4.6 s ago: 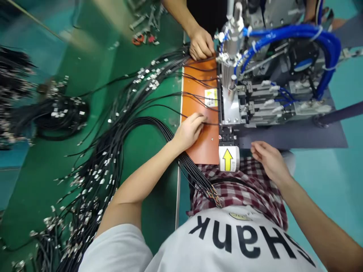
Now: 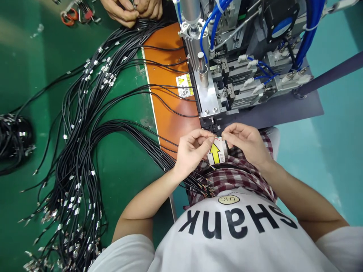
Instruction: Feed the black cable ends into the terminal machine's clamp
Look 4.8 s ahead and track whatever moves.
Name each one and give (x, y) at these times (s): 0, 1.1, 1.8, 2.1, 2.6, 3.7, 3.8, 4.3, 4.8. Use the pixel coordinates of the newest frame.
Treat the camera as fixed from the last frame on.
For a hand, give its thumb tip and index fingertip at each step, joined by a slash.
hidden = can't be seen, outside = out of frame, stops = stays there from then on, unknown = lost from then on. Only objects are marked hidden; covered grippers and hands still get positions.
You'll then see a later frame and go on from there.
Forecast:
right hand: (222, 136)/(223, 137) (216, 144)/(217, 147) (216, 144)/(216, 146) (217, 138)/(218, 140) (216, 141)/(215, 140) (215, 142)/(216, 145) (216, 140)/(217, 140) stops

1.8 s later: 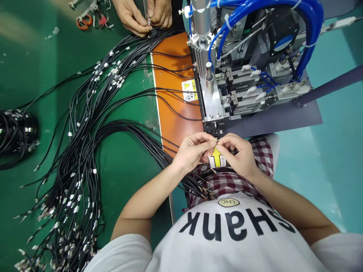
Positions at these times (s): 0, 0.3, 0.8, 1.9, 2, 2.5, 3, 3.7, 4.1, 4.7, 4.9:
black cable with stripped ends: (168, 141) (168, 142) (169, 142) (172, 142) (171, 142) (171, 142) (172, 142) (172, 142) (173, 141) (177, 139) (178, 140)
left hand: (219, 143)/(215, 143) (219, 143)/(216, 143) (219, 143)/(215, 143) (217, 142)/(215, 144) (217, 143)/(214, 143) (218, 143)/(215, 143) (218, 142)/(215, 143) (219, 145)/(216, 145) (220, 145)/(218, 144) (213, 133)/(218, 131) (211, 133)/(218, 130)
right hand: (219, 147)/(219, 149) (221, 142)/(221, 144) (219, 144)/(218, 144) (218, 145)/(219, 148) (219, 143)/(220, 143) (218, 143)/(219, 143) (219, 143)/(220, 144) (220, 141)/(221, 143) (223, 143)/(223, 145) (221, 128)/(225, 131) (221, 127)/(225, 131)

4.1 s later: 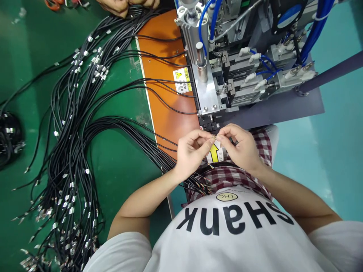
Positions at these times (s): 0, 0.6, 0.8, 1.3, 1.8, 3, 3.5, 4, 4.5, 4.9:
black cable with stripped ends: (164, 138) (169, 136) (171, 136) (172, 136) (171, 136) (170, 137) stops
left hand: (216, 142)/(214, 141) (208, 128)/(213, 125) stops
right hand: (219, 138)/(219, 141) (217, 122)/(221, 125) (217, 121)/(221, 125) (216, 120)/(221, 125) (217, 119)/(221, 125) (217, 121)/(222, 126) (218, 121)/(222, 126) stops

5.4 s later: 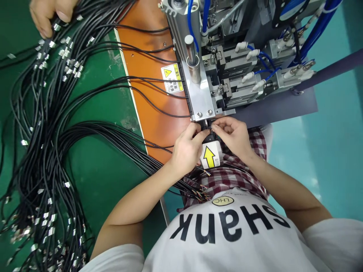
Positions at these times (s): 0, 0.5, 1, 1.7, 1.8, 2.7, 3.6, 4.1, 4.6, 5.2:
black cable with stripped ends: (158, 147) (160, 147) (162, 146) (160, 146) (161, 146) (161, 145) (154, 147) (153, 145) (132, 135) (137, 126)
left hand: (201, 137)/(211, 133) (202, 137)/(209, 133) (202, 137)/(211, 132) (202, 137)/(210, 132) (203, 137)/(210, 132) (203, 136)/(210, 132) (184, 156)/(189, 139) (183, 156)/(189, 139) (167, 135)/(171, 120) (145, 128)/(149, 126)
right hand: (214, 127)/(214, 128) (221, 124)/(221, 128) (216, 126)/(219, 132) (217, 131)/(219, 135) (217, 130)/(220, 133) (215, 125)/(217, 131) (215, 126)/(217, 132) (227, 125)/(220, 131) (239, 139)/(234, 139) (207, 154)/(206, 153)

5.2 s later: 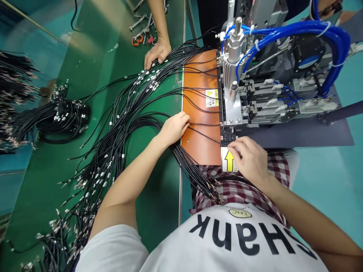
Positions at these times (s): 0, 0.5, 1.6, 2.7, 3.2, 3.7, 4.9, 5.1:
black cable with stripped ends: (184, 122) (194, 108) (183, 108) stops
black cable with stripped ends: (201, 134) (193, 160) (190, 140) (189, 141) stops
left hand: (188, 125)/(191, 125) (198, 106)/(200, 107) (232, 152)/(233, 152) (232, 149)/(232, 145) (230, 142)/(225, 147) (232, 147)/(230, 146) (236, 148)/(230, 150) (236, 149)/(230, 150)
right hand: (231, 149)/(229, 149) (205, 175)/(206, 177) (240, 151)/(239, 149) (232, 149)/(233, 151) (232, 150)/(233, 153) (232, 149)/(233, 152) (235, 148)/(232, 147) (235, 148)/(233, 147)

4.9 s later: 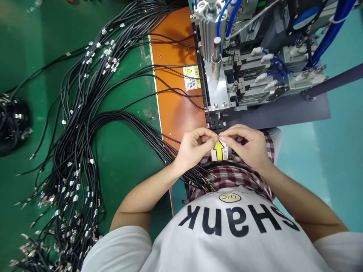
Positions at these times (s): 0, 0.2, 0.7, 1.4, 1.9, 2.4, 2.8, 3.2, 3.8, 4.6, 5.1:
black cable with stripped ends: (169, 138) (169, 138) (170, 138) (175, 121) stops
left hand: (224, 140)/(218, 141) (225, 140)/(218, 141) (224, 141)/(220, 141) (214, 125)/(221, 123) (215, 125)/(221, 123) (218, 126)/(223, 123) (215, 126)/(222, 123) (214, 126)/(221, 123) (214, 126)/(221, 124) (215, 128)/(221, 124) (213, 128)/(220, 124)
right hand: (223, 138)/(220, 137) (223, 138)/(220, 138) (223, 136)/(223, 140) (227, 120)/(229, 124) (228, 119)/(229, 123) (228, 118)/(229, 124) (228, 120)/(229, 126) (227, 127)/(226, 128) (229, 121)/(228, 123) (232, 119)/(229, 120) (228, 117)/(228, 123)

